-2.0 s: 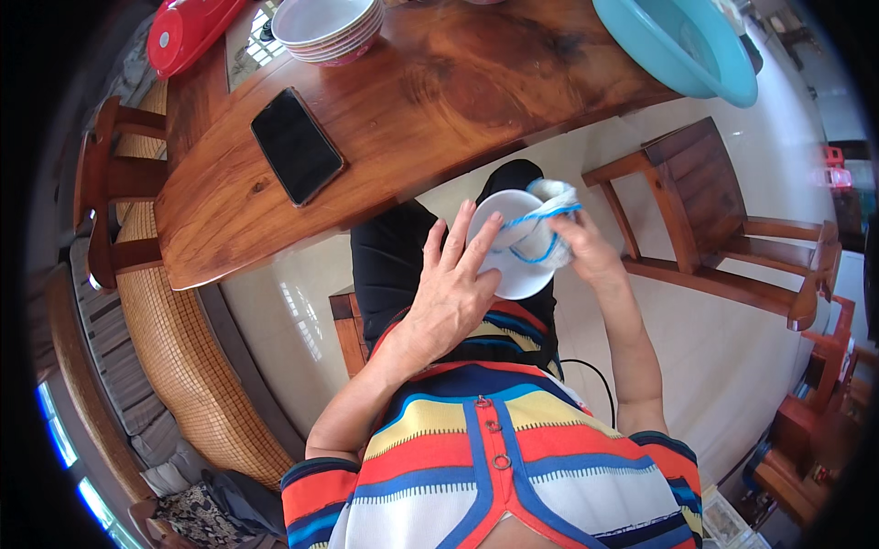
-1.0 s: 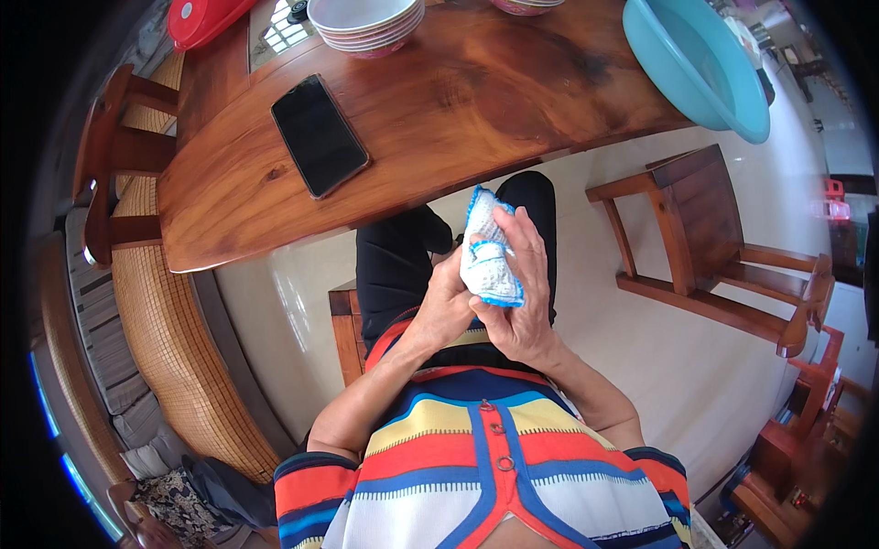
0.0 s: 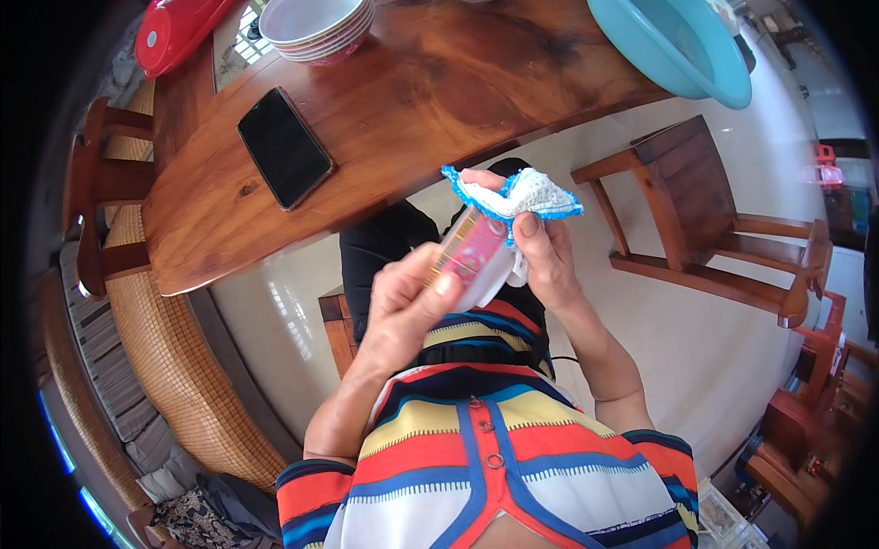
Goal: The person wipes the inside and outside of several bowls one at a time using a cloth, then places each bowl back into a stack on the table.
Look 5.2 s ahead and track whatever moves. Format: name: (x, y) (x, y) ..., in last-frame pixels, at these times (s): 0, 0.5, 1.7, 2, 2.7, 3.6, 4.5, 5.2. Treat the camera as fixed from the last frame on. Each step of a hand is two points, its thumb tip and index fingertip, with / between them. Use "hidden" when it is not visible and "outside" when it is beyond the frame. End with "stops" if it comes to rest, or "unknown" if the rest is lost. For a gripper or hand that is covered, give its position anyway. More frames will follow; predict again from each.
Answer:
white bowl with pink pattern: (475, 255) (438, 217) (477, 237) (461, 233) (468, 240) (429, 226) (414, 208) (476, 238)
white cloth with blue trim: (522, 200) (489, 263) (525, 193) (514, 229) (527, 220) (510, 241) (458, 299) (556, 217)
left hand: (455, 275)/(475, 258) (362, 201)/(410, 177) (490, 275)/(496, 256) (490, 293)/(496, 261) (493, 290)/(501, 273) (377, 219)/(405, 190) (397, 218)/(415, 196) (488, 258)/(489, 252)
right hand: (522, 215)/(485, 180) (464, 287)/(499, 214) (495, 212)/(490, 164) (494, 236)/(481, 183) (515, 233)/(508, 195) (485, 260)/(509, 178) (454, 320)/(458, 255) (571, 203)/(568, 167)

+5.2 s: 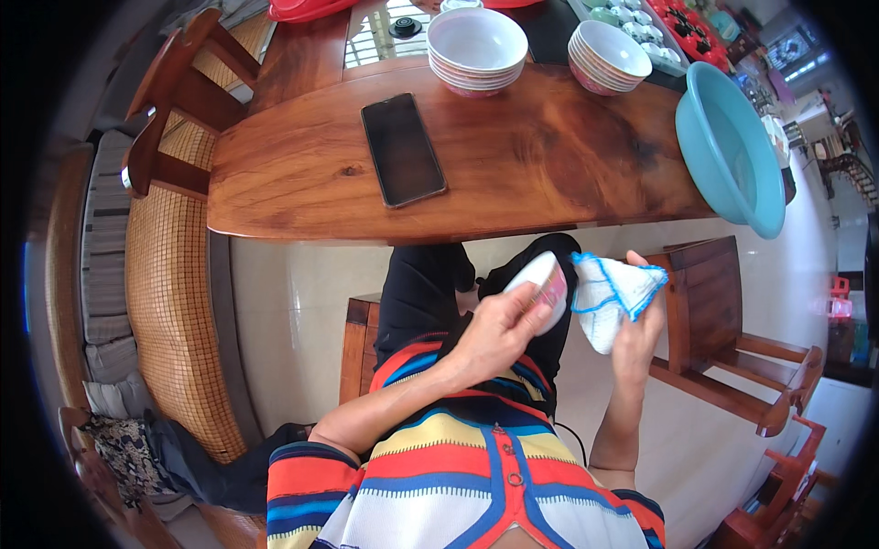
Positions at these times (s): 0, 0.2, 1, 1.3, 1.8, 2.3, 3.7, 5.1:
white bowl with pink pattern: (540, 292) (549, 303) (542, 315) (529, 304) (523, 249) (532, 284) (529, 277) (516, 297)
white cloth with blue trim: (613, 294) (603, 292) (565, 278) (569, 290) (539, 299) (591, 278) (570, 267) (542, 285)
left hand: (546, 311)/(545, 307) (553, 319)/(550, 313) (540, 329)/(538, 327) (519, 286)/(529, 287) (472, 230)/(502, 217) (553, 339)/(564, 326) (496, 299)/(520, 242) (521, 303)/(526, 255)
right hand: (629, 285)/(632, 257) (594, 316)/(606, 274) (574, 281)/(547, 263) (580, 300)/(554, 255) (519, 324)/(556, 279) (573, 294)/(580, 247) (531, 269)/(539, 256) (536, 281)/(542, 252)

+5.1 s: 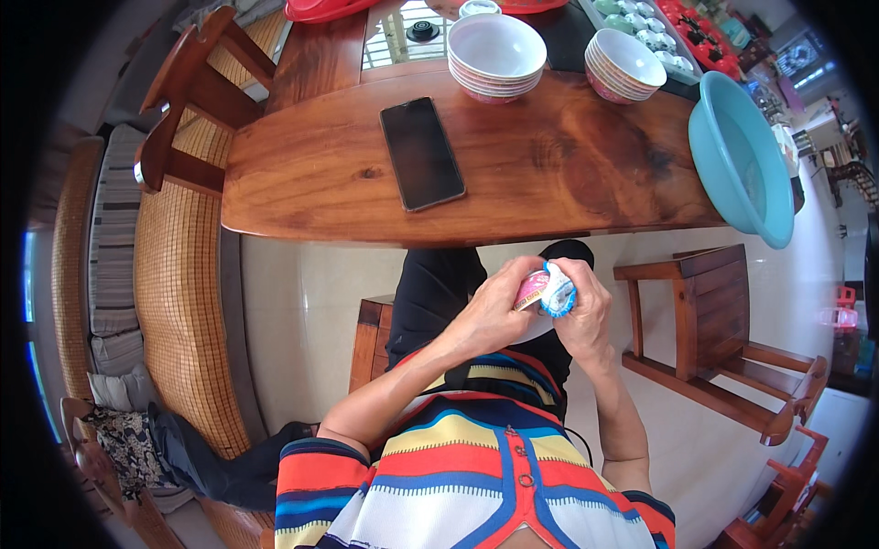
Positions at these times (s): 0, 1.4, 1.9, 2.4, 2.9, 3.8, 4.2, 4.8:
white bowl with pink pattern: (530, 302) (519, 288) (508, 328) (502, 340) (514, 316) (528, 293) (535, 272) (539, 269)
white cloth with blue trim: (556, 291) (526, 320) (554, 323) (514, 312) (532, 284) (557, 276) (530, 308) (535, 301)
left hand: (536, 308)/(542, 261) (513, 261)/(502, 252) (514, 314)/(525, 290) (522, 320)/(529, 309) (504, 322)/(521, 277) (511, 308)/(532, 250) (520, 290)/(529, 231) (524, 290)/(534, 228)
right hand: (550, 287)/(557, 258) (538, 331)/(537, 319) (570, 310)/(567, 287) (527, 340)/(519, 302) (526, 288)/(540, 277) (552, 277)/(561, 264) (547, 272)/(537, 265) (539, 272)/(530, 256)

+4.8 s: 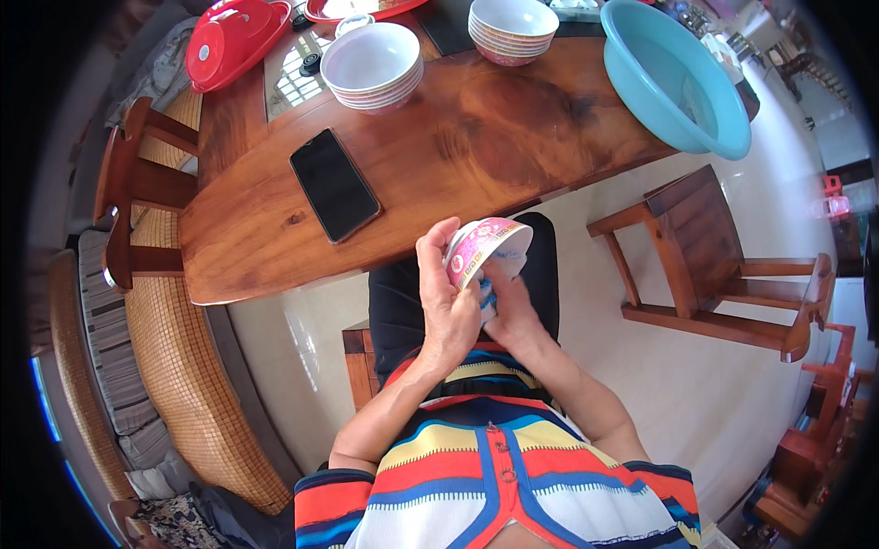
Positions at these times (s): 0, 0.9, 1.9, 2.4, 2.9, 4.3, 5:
white bowl with pink pattern: (486, 255) (483, 233) (362, 55) stops
white cloth with blue trim: (490, 288) (487, 279) (498, 306) (492, 310) (488, 315) (680, 65) (639, 71)
white bowl with pink pattern: (514, 16) (514, 16) (514, 16) (514, 16) (512, 14) (579, 109) (579, 97)
left hand: (467, 283)/(455, 221) (471, 247)/(455, 207) (336, 54)/(292, 52) (510, 56)/(519, 30) (523, 40)/(523, 37) (569, 140)/(564, 119) (658, 98)/(674, 92)
right hand: (484, 259)/(473, 245) (474, 253)/(456, 243) (500, 305)/(482, 291) (492, 311)/(477, 295) (486, 316)/(475, 297) (700, 31)/(678, 40) (637, 102)/(628, 83)

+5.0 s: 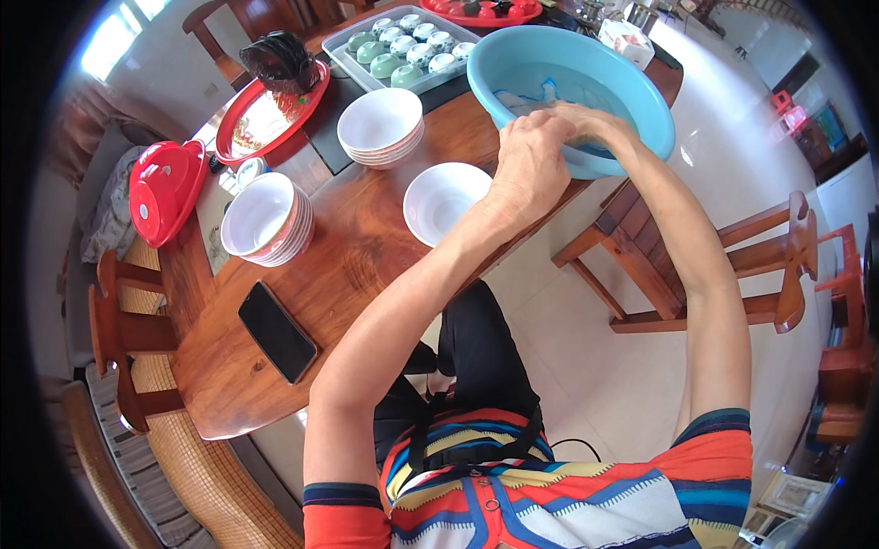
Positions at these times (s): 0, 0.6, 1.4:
white cloth with blue trim: (538, 104) (575, 90) (576, 81)
left hand: (549, 146)/(565, 129) (561, 73)/(557, 92) (592, 100)/(586, 103)
right hand: (544, 141)/(532, 121) (576, 78)/(565, 72) (569, 76)/(552, 67)

